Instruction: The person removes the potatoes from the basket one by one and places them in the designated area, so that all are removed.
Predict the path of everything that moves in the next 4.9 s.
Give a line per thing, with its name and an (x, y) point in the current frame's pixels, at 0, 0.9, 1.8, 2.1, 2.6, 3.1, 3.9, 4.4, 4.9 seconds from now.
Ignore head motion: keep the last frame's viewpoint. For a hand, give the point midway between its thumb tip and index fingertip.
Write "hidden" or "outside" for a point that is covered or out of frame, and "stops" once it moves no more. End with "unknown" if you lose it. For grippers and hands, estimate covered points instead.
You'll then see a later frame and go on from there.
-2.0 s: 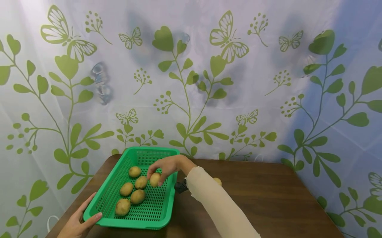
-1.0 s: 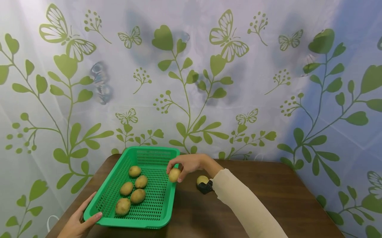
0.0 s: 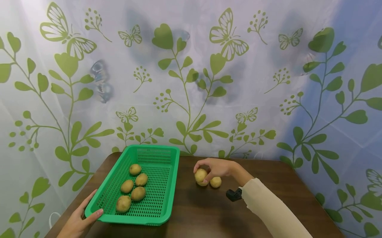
small yellow potato: (201, 176) (221, 178) (229, 182) stops
right hand: (202, 179) (222, 182) (230, 186) (230, 185) (230, 184) (229, 181) (223, 172) (216, 170) (211, 170)

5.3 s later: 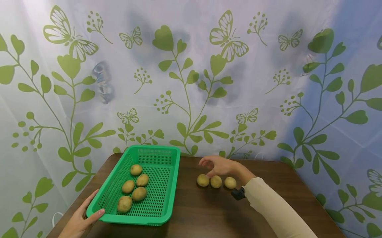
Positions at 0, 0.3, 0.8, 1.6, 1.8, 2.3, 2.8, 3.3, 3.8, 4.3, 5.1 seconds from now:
right hand: (205, 172) (200, 172) (191, 170) (171, 171) (165, 172) (152, 175) (140, 184) (135, 187) (137, 193) (138, 197) (141, 191)

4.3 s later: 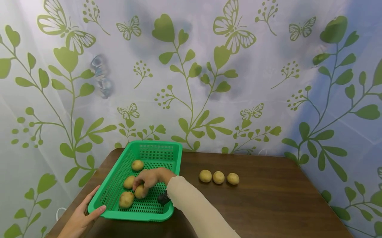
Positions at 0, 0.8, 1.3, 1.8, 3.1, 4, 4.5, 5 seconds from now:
brownish oval potato: (141, 191) (143, 186) (146, 181) (152, 177) (172, 174) (193, 177) (206, 179) (214, 180)
right hand: (139, 194) (142, 188) (145, 183) (151, 179) (172, 176) (193, 179) (206, 181) (214, 182)

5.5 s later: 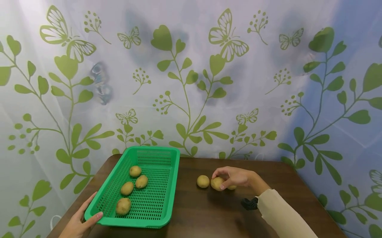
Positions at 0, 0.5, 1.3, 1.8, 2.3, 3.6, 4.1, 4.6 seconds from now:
brownish oval potato: (218, 184) (229, 180) (243, 180) (245, 184) stops
right hand: (219, 185) (230, 181) (245, 181) (246, 186) (245, 187) (244, 179) (232, 176) (217, 173)

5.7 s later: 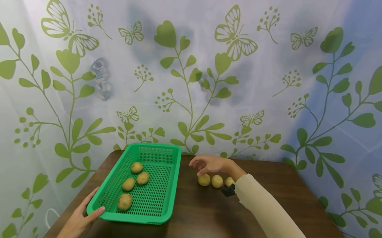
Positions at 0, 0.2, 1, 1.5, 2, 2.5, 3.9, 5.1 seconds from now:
right hand: (195, 172) (191, 172) (169, 171) (156, 170) (141, 170) (137, 173) (139, 180) (143, 172)

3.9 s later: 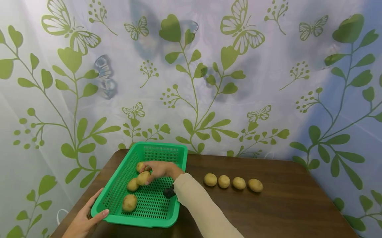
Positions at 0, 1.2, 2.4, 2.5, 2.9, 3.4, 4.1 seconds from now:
yellow oval potato: (144, 178) (147, 170) (167, 171) (168, 171) (176, 173) (184, 177) (203, 187)
right hand: (145, 180) (149, 171) (168, 172) (170, 173) (177, 175) (186, 179) (206, 189)

